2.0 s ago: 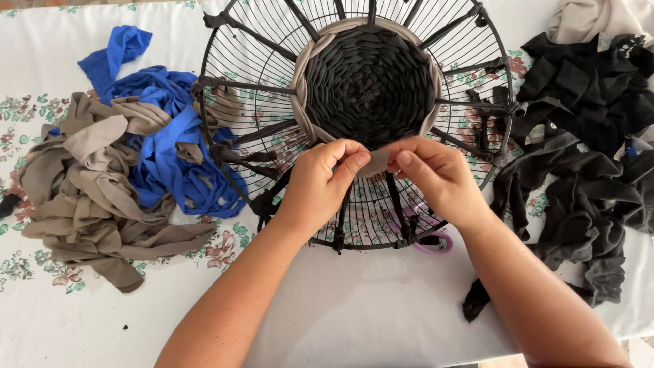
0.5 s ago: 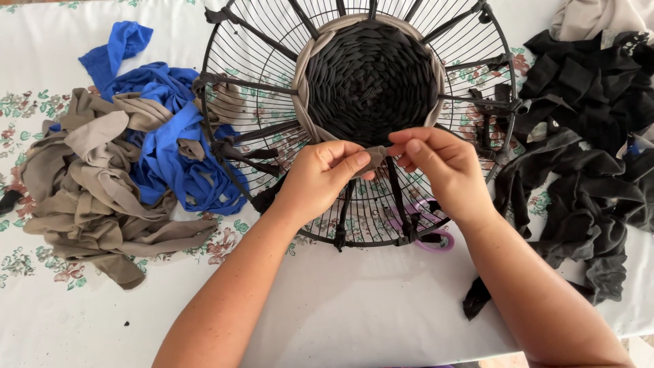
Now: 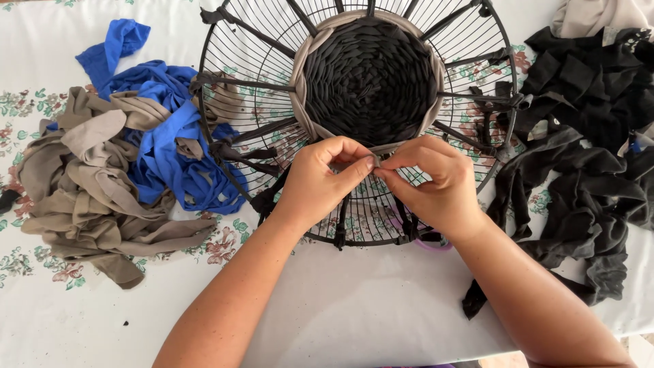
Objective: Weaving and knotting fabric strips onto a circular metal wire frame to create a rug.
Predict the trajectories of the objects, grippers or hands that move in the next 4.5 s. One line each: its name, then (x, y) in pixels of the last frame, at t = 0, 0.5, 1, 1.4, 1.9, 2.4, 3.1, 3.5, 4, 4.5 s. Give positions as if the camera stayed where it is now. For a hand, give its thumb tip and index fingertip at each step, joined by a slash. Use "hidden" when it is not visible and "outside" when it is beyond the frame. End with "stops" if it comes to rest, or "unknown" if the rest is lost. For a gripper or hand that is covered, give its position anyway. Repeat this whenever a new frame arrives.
round black wire frame with woven fabric center: (364, 86) (359, 82) (335, 72) (342, 73) (350, 75) (347, 75) (353, 75) (354, 77) (355, 78) (344, 77)
scissors with lilac handles: (407, 229) (407, 229) (406, 237) (406, 257) (432, 164) (407, 177) (408, 181) (410, 181) (407, 182) (433, 244)
left hand: (371, 164)/(369, 161) (366, 161)/(364, 158) (373, 150)/(366, 147) (357, 143)/(358, 138) (356, 142)/(359, 136) (363, 149)/(359, 142) (367, 153)/(364, 148) (367, 153)/(364, 149) (371, 157)/(369, 150) (361, 146)/(362, 128)
right hand: (383, 174)/(391, 166) (406, 239)/(402, 235) (433, 244)/(435, 225) (441, 256)/(435, 241) (442, 203)/(470, 175) (422, 199)/(450, 182) (418, 214)/(462, 205) (415, 217)/(463, 207) (410, 217)/(451, 202) (441, 255)/(446, 240)

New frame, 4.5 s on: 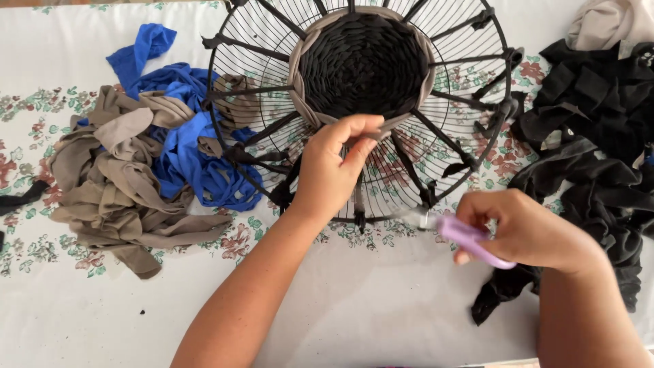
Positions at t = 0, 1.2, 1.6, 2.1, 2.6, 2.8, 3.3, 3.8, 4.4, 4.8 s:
scissors with lilac handles: (446, 226) (452, 183) stops
long taupe fabric strip: (127, 128) (273, 126) (423, 207) (489, 230) (427, 269) (392, 299) (391, 287) (397, 292) stops
left hand: (375, 139)/(377, 121) (230, 117)/(234, 96) (418, 235)/(449, 210) (384, 257)/(379, 244) (323, 212)/(327, 214) (374, 224)/(369, 218) (388, 236)/(392, 220) (416, 266)/(404, 224) (389, 235)/(387, 233) (394, 237)/(392, 229)
right hand: (452, 248)/(457, 234) (427, 232)/(425, 221) (463, 199)/(453, 193) (571, 155)/(542, 180) (578, 187)/(533, 215) (425, 262)/(408, 210) (419, 227)/(397, 195) (424, 227)/(422, 222) (412, 230)/(419, 227) (411, 238)/(407, 232)

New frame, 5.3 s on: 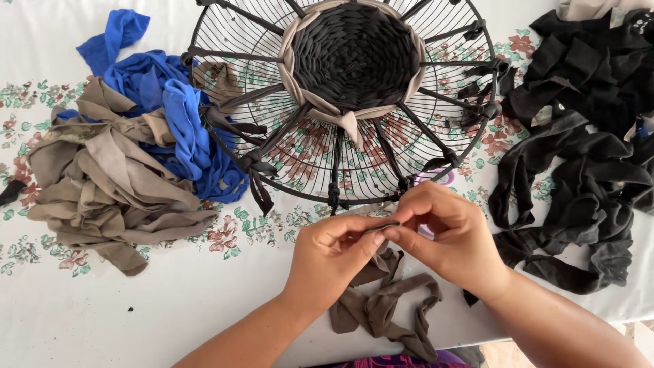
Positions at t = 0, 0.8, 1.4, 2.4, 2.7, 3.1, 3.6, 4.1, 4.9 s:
scissors with lilac handles: (419, 189) (401, 210) (418, 245) (381, 207) (375, 212) (376, 214) (382, 221) (394, 215) (431, 218)
long taupe fabric strip: (380, 296) (373, 295) (358, 295) (366, 289) stops
left hand: (378, 238)/(386, 224) (357, 223)/(361, 214) (285, 191)/(288, 184) (314, 206)/(321, 199) (324, 211)/(332, 202) (327, 210)/(334, 204) (338, 216)/(343, 212) (323, 210)/(329, 199) (358, 215)/(346, 181)
right hand: (394, 235)/(398, 220) (430, 227)/(417, 192) (459, 247)/(447, 226) (405, 236)/(423, 196) (406, 239)/(418, 199) (405, 244)/(421, 213) (398, 263)/(416, 212) (415, 240)/(418, 220) (433, 204)/(418, 180)

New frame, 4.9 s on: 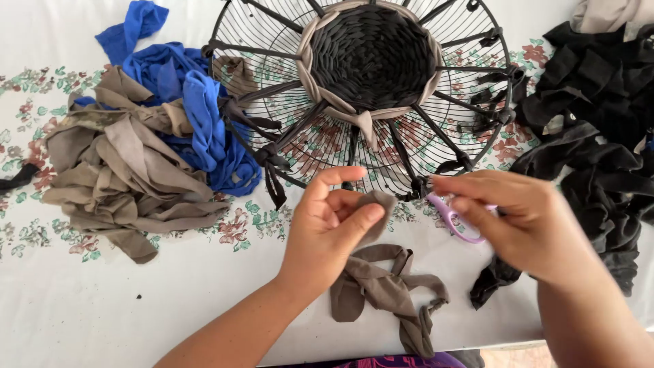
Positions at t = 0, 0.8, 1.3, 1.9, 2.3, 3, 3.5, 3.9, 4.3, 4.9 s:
long taupe fabric strip: (383, 286) (422, 256) (418, 260) stops
left hand: (376, 211)/(365, 176) (405, 137)/(399, 131) (379, 116)/(377, 115) (376, 131)/(378, 120) (378, 130)/(361, 124) (373, 126)/(372, 121) (377, 126)/(377, 123) (380, 130)/(383, 130) (383, 137)/(376, 128) (383, 139)/(370, 140)
right hand: (454, 203)/(440, 178) (485, 87)/(473, 82) (402, 139)/(393, 112) (405, 126)/(392, 120) (396, 136)/(387, 128) (395, 135)/(393, 125) (405, 120)/(388, 118) (405, 131)/(397, 131) (409, 124)/(396, 134) (402, 132)/(390, 144)

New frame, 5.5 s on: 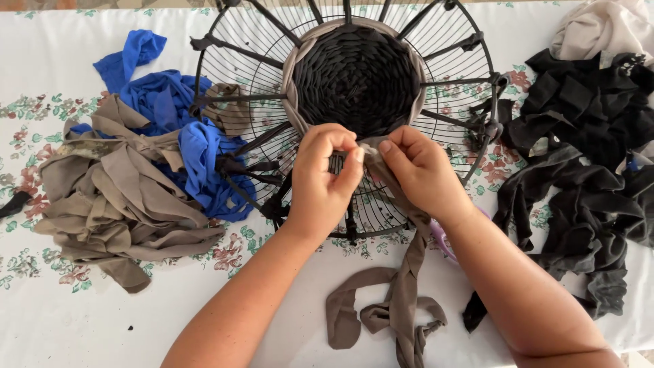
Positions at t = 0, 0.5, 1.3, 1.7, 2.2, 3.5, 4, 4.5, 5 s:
round black wire frame with woven fabric center: (350, 84) (346, 81) (342, 82) (343, 84) (341, 86) (348, 77) (343, 104) (344, 112) (348, 112)
long taupe fabric strip: (408, 273) (409, 265) (377, 218) (394, 262) (402, 257) (403, 251) (401, 262) (404, 268) (406, 266)
left hand: (360, 151)/(351, 149) (345, 143)/(347, 139) (321, 136)/(319, 137) (327, 133)/(323, 132) (355, 138)/(345, 128) (368, 148)/(344, 152) (364, 192)/(347, 193) (373, 204)/(376, 201) (369, 199)/(375, 195)
right hand: (383, 146)/(381, 155) (386, 143)/(366, 126) (376, 282)/(362, 271) (405, 250)/(390, 235) (414, 199)/(404, 188) (378, 163)/(379, 151) (387, 205)/(389, 203) (389, 204)/(384, 193) (386, 201)/(384, 192)

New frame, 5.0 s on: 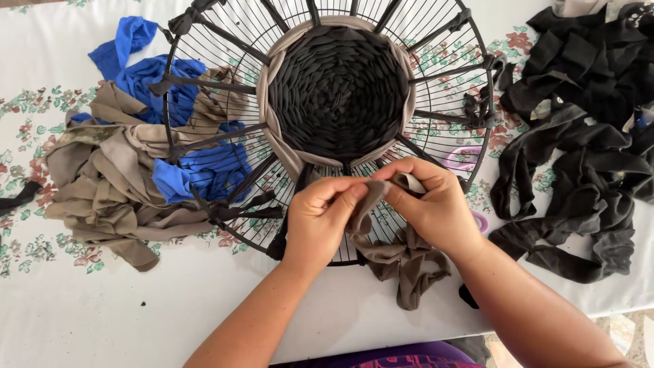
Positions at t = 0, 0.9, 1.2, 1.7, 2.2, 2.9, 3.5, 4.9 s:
left hand: (361, 188)/(368, 184) (342, 183)/(343, 181) (356, 193)/(344, 177) (378, 210)/(379, 203) (360, 193)/(362, 192) (363, 196)/(362, 194) (374, 211)/(370, 207) (364, 190)/(359, 183)
right hand: (379, 190)/(378, 180) (382, 193)/(383, 189) (387, 195)/(388, 190) (387, 185)/(375, 169) (382, 197)/(371, 192) (391, 186)/(383, 186) (384, 194)/(373, 190) (383, 198)/(377, 203)

